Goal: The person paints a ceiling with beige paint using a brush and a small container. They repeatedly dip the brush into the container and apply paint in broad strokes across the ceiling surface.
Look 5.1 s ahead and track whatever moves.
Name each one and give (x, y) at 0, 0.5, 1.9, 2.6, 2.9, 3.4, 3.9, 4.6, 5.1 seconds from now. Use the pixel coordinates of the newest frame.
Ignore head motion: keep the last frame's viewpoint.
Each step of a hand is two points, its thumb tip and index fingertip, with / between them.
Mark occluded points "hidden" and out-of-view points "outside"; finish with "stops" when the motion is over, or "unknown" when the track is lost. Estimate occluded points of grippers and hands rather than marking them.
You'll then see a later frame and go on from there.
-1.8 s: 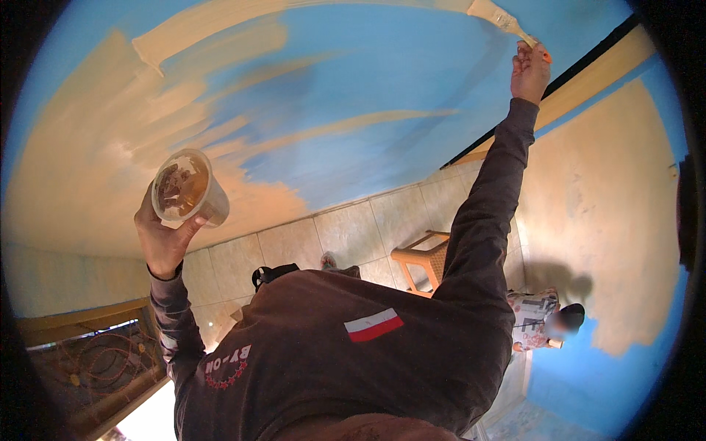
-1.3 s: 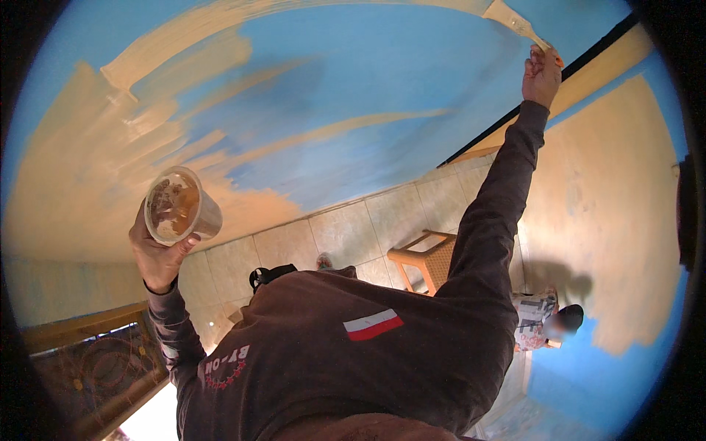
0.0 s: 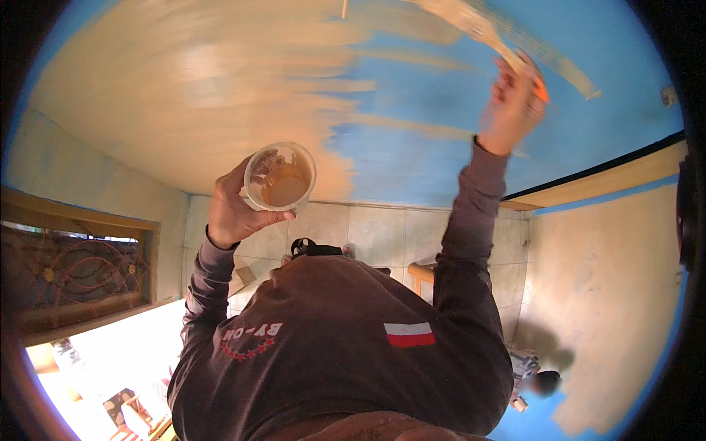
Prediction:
paintbrush with orange handle: (494, 42) (466, 18) (449, 2) (552, 59) (424, 24) (406, 19) (535, 77) (356, 28) (452, 43)
left hand: (295, 217)/(272, 154) (290, 208)/(265, 155) (294, 209)/(269, 148) (294, 211)/(276, 150) (291, 210)/(270, 152) (282, 208)/(260, 158) (290, 211)/(273, 154) (284, 210)/(260, 155) (284, 212)/(262, 157)
right hand: (529, 69)/(517, 52) (453, 8)/(447, 0) outside (574, 89)/(567, 78) (438, 46)/(440, 30) (417, 27)/(413, 16) (548, 97)/(551, 90) (380, 41)/(377, 31) (471, 60)/(470, 50)

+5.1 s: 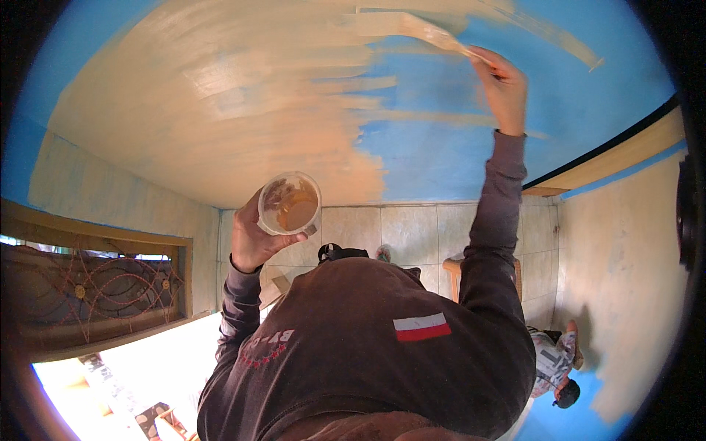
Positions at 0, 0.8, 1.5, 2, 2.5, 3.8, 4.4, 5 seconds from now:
paintbrush with orange handle: (452, 44) (431, 42) (521, 54) (575, 99) (387, 59) (391, 65) (396, 50) (535, 83)
right hand: (475, 60)/(472, 49) (461, 61)/(458, 48) (542, 71)/(540, 62) (579, 127)/(583, 120) (410, 71)/(407, 62) (427, 95)/(410, 71) (432, 75)/(411, 56) (554, 111)/(549, 90)

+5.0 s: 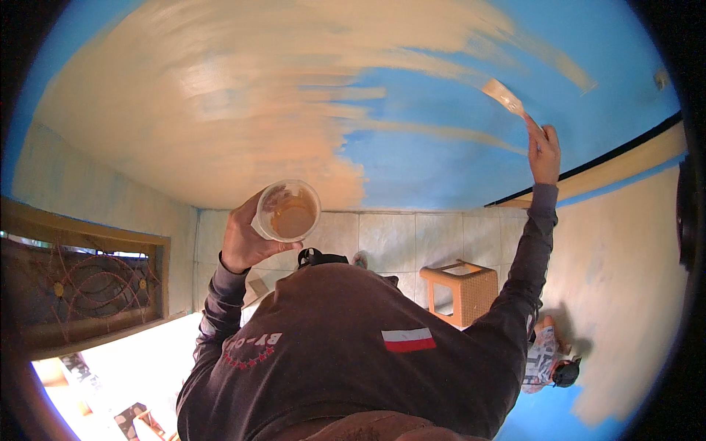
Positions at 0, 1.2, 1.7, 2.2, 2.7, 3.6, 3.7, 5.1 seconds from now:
clear plastic paint cup: (288, 212) (283, 213) (287, 214) (286, 215) (288, 219) (287, 219) (289, 219) (316, 212)
paintbrush with orange handle: (516, 108) (513, 102) (505, 134) (360, 91) (493, 121) (460, 117) (470, 120) (325, 195)
left hand: (303, 247)/(280, 190) (298, 248)/(275, 191) (299, 247)/(279, 191) (298, 248)/(276, 193) (301, 252)/(279, 196) (302, 250)/(280, 195) (302, 250)/(280, 195) (327, 236)/(313, 187)
right hand: (532, 134)/(529, 115) (523, 117)/(525, 109) (508, 154)/(513, 143) (380, 101)/(377, 92) (503, 141)/(505, 133) (466, 127)/(471, 123) (479, 135)/(484, 130) (328, 199)/(330, 192)

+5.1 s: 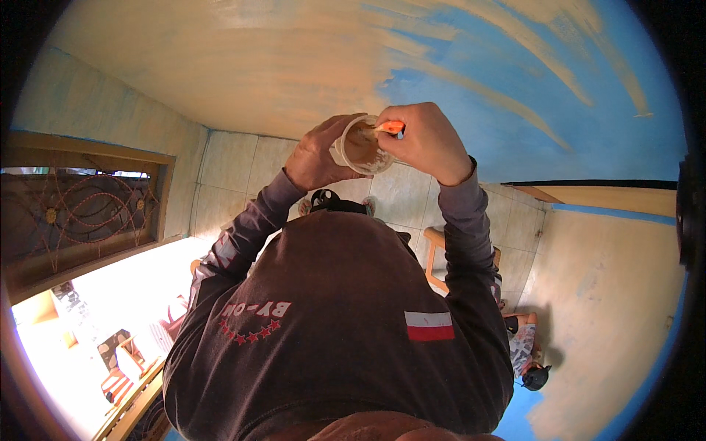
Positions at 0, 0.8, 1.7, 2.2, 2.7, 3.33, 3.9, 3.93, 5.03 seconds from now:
clear plastic paint cup: (363, 146) (363, 140) (401, 63) (357, 15) outside outside outside outside (328, 18)
paintbrush with orange handle: (381, 129) (398, 131) (470, 76) (422, 9) outside outside (615, 22) (607, 15) (623, 68)
left hand: (368, 176)/(366, 117) (368, 170)/(360, 114) (418, 86)/(397, 41) (370, 12)/outside (398, 8)/outside (398, 3)/outside (388, 7)/outside (388, 8)/outside (341, 37)/(320, 3)
right hand: (384, 135)/(386, 127) (415, 129)/(413, 127) (502, 95)/(492, 87) (449, 20)/(437, 19) (500, 17)/(489, 10) outside (623, 44)/(622, 33) (617, 36)/(616, 24) (633, 92)/(631, 87)

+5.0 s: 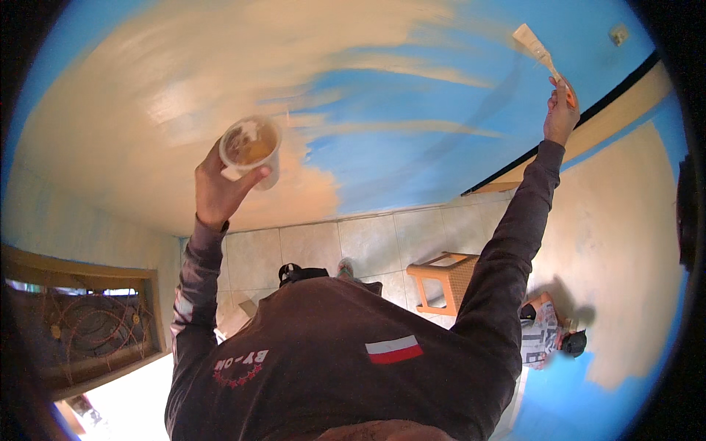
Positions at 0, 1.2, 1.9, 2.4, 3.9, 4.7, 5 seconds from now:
paintbrush with orange handle: (546, 61) (499, 7) outside (534, 23) (575, 50) outside outside
right hand: (562, 81)/(558, 75) (521, 25)/(517, 19) outside (554, 40)/(547, 35) (572, 54)/(577, 52) outside outside

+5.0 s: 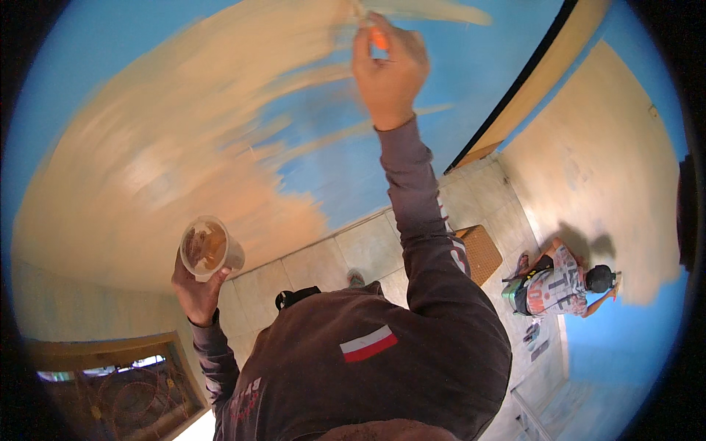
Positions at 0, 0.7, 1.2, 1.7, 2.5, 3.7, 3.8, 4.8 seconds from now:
paintbrush with orange handle: (370, 26) (389, 34) (461, 56) (231, 56) (461, 2) (542, 14) (537, 11) (442, 2)
left hand: (231, 265)/(194, 236) (233, 267)/(193, 235) (243, 270)/(200, 237) (239, 268)/(199, 234) (236, 270)/(197, 234) (241, 281)/(204, 232) stops
right hand: (363, 31)/(372, 16) (415, 41)/(407, 36) (481, 74)/(475, 70) (246, 54)/(244, 49) (485, 13)/(477, 12) (550, 21)/(549, 18) (538, 16)/(541, 15) (437, 6)/outside

